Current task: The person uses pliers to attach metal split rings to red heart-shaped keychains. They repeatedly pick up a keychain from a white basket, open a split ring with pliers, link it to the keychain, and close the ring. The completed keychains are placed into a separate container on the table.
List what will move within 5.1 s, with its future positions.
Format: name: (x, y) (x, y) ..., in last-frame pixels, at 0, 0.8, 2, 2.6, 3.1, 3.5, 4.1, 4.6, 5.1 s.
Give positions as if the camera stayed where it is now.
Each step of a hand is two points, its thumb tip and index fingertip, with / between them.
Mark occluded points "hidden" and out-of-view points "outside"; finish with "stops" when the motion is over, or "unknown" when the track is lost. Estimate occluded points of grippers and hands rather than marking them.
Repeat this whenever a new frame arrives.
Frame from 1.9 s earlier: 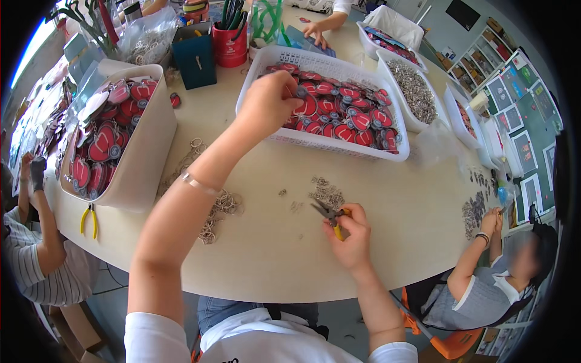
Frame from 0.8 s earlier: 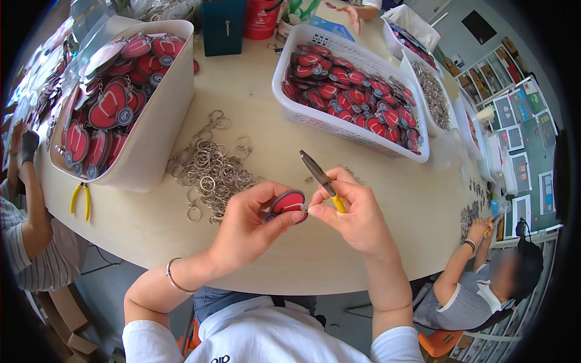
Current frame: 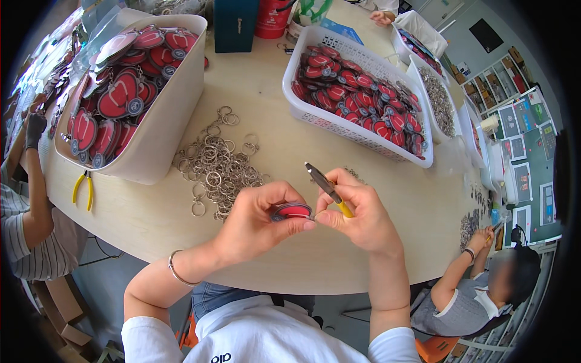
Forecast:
yellow-handled pliers: (330, 191) (284, 139) (355, 168) (352, 170) (361, 189) (345, 248) (335, 257) (328, 262) (320, 259)
red heart keychain charm: (292, 212) (303, 250) (286, 216) (289, 217) (285, 217) (279, 252) (277, 250) (275, 254) (271, 251)
metal split ring with chain: (250, 148) (250, 148) (321, 205) (317, 207) (322, 219) hidden hidden hidden hidden
left hand: (311, 226)/(300, 215) (288, 242)/(310, 231) (300, 216)/(297, 208) (300, 220)/(300, 213) (297, 220)/(297, 209) (269, 241)/(290, 224) (275, 245)/(288, 235) (275, 248)/(285, 241) (270, 245)/(283, 237)
right hand: (315, 217)/(321, 211) (280, 162)/(285, 150) (321, 203)/(330, 196) (317, 207)/(328, 198) (322, 224)/(337, 215) (322, 266)/(350, 249) (318, 268)/(337, 253) (316, 268)/(326, 254) (320, 264)/(329, 247)

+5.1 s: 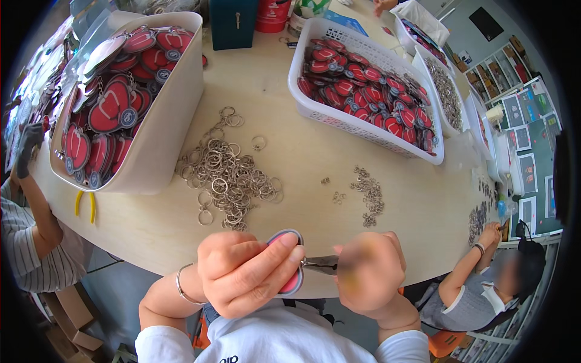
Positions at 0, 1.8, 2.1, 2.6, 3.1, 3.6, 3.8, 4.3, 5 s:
yellow-handled pliers: (333, 265) (343, 260) (342, 238) (365, 209) (372, 195) (361, 193) (343, 188) (348, 182) (357, 188)
red heart keychain charm: (285, 264) (288, 259) (298, 245) (105, 44) hidden hidden hidden hidden hidden
red heart keychain charm: hidden hidden hidden hidden hidden hidden (335, 91) (310, 147) (310, 197)
left hand: (283, 257)/(297, 251) (279, 258)/(296, 245) (275, 242)/(295, 222) (103, 38)/(98, 34) (311, 85)/(330, 78) (321, 105)/(334, 102) (330, 95)/(340, 92) (304, 134)/(308, 127) (319, 205)/(315, 195)
right hand: (333, 270)/(343, 253) (338, 263)/(348, 244) (334, 251)/(350, 243) (350, 221)/(366, 215) (360, 207)/(371, 206) (351, 205)/(362, 201) (342, 200)/(350, 195) (340, 198)/(349, 193) (342, 207)/(350, 203)

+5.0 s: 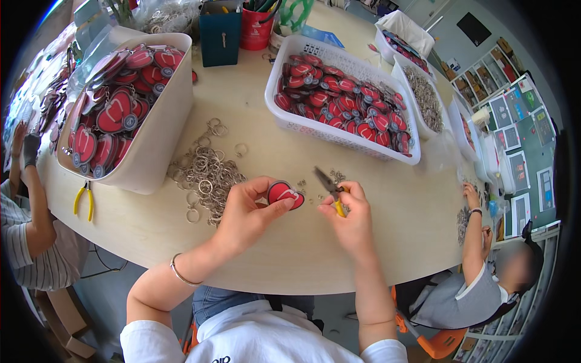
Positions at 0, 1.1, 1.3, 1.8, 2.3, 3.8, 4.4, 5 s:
yellow-handled pliers: (333, 190) (315, 191) (312, 168) (250, 143) (327, 160) (362, 162) (343, 235) (330, 253)
red heart keychain charm: (285, 196) (286, 210) (269, 205) (225, 166) (276, 206) (279, 213) (278, 242) (276, 248)
metal split ring with chain: (241, 149) (241, 149) (241, 149) (262, 163) (296, 186) (299, 198) hidden hidden
left hand: (293, 203)/(290, 195) (288, 215)/(290, 206) (276, 204)/(276, 196) (242, 161)/(237, 156) (291, 208)/(292, 200) (292, 215)/(294, 204) (270, 230)/(284, 223) (272, 242)/(280, 240)
right hand: (319, 208)/(326, 204) (304, 208)/(313, 204) (291, 189)/(297, 185) (254, 156)/(260, 150) (308, 183)/(320, 175) (322, 198)/(338, 188) (321, 255)/(343, 244) (324, 261)/(344, 255)

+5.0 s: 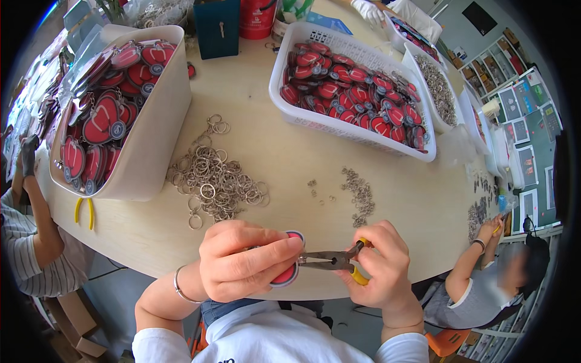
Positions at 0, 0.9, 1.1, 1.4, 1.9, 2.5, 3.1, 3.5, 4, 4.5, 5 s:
yellow-handled pliers: (342, 260) (342, 267) (345, 265) (345, 269) (348, 264) (347, 268) (351, 260) (350, 260) (348, 263) (389, 237) (354, 213)
red heart keychain charm: (285, 261) (285, 266) (285, 265) (283, 271) (288, 269) (287, 274) (289, 277) (288, 272) (286, 267) (272, 239) (95, 44)
left hand: (281, 253)/(289, 254) (283, 264)/(289, 262) (281, 262)/(291, 261) (274, 259)/(293, 256) (285, 261)/(293, 259) (285, 270)/(294, 268) (284, 267)/(303, 263) (293, 271)/(304, 268) (304, 289)/(302, 274) (292, 254)/(290, 244) (100, 49)/(99, 36)
right hand: (336, 269)/(357, 264) (338, 271)/(360, 265) (339, 271)/(362, 265) (341, 276)/(368, 271) (332, 276)/(362, 268) (336, 273)/(359, 270) (343, 261)/(357, 243) (339, 261)/(354, 239) (340, 263)/(354, 239) (350, 251)/(358, 232) (339, 223)/(353, 221)

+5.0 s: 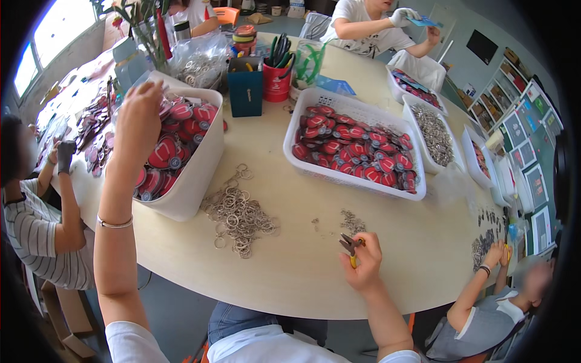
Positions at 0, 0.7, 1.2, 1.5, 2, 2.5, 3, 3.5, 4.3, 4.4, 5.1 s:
yellow-handled pliers: (351, 246) (343, 244) (349, 242) (352, 240) (340, 221) (330, 224) (323, 230) (342, 216) (329, 223) (330, 224) (340, 224)
red heart keychain charm: hidden hidden (331, 134) (301, 210) (283, 212) (291, 222) (290, 222) (298, 233) (301, 245) (302, 245) (309, 255)
left hand: (166, 99)/(163, 87) (310, 126)/(319, 111) (325, 139)/(331, 124) (306, 210)/(309, 199) (289, 215)/(289, 214) (296, 223)/(298, 224) (296, 225)/(297, 224) (304, 240)/(302, 237) (311, 253)/(305, 245) (312, 254)/(305, 247) (301, 254)/(310, 243)
right hand: (338, 254)/(351, 253) (335, 251)/(348, 250) (340, 248)/(352, 247) (341, 247)/(353, 245) (336, 232)/(344, 230) (328, 239)/(333, 234) (325, 241)/(329, 236) (325, 238)/(329, 235) (316, 247)/(321, 245) stops

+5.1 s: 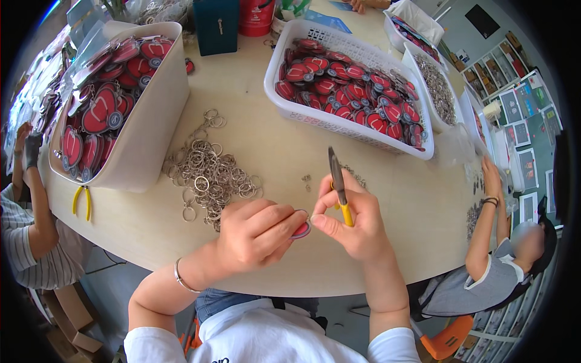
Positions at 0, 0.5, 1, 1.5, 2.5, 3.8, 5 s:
yellow-handled pliers: (340, 187) (342, 224) (229, 110) (279, 131) (346, 168) (357, 221) (325, 253)
red heart keychain charm: (300, 228) (301, 220) (287, 228) (280, 217) (281, 221) stops
metal split ring with chain: hidden hidden hidden (264, 156) (304, 209) (310, 242) hidden
left hand: (289, 226)/(301, 214) (291, 227)/(299, 215) (280, 231)/(287, 221) (287, 218)/(290, 204) (291, 225)/(293, 218) (290, 226)/(293, 216) (254, 234)/(269, 230)
right hand: (312, 219)/(320, 211) (312, 221)/(315, 214) (234, 133)/(238, 123) (270, 153)/(278, 148) (310, 210)/(320, 199) (309, 256)/(330, 236) (307, 264)/(331, 258)

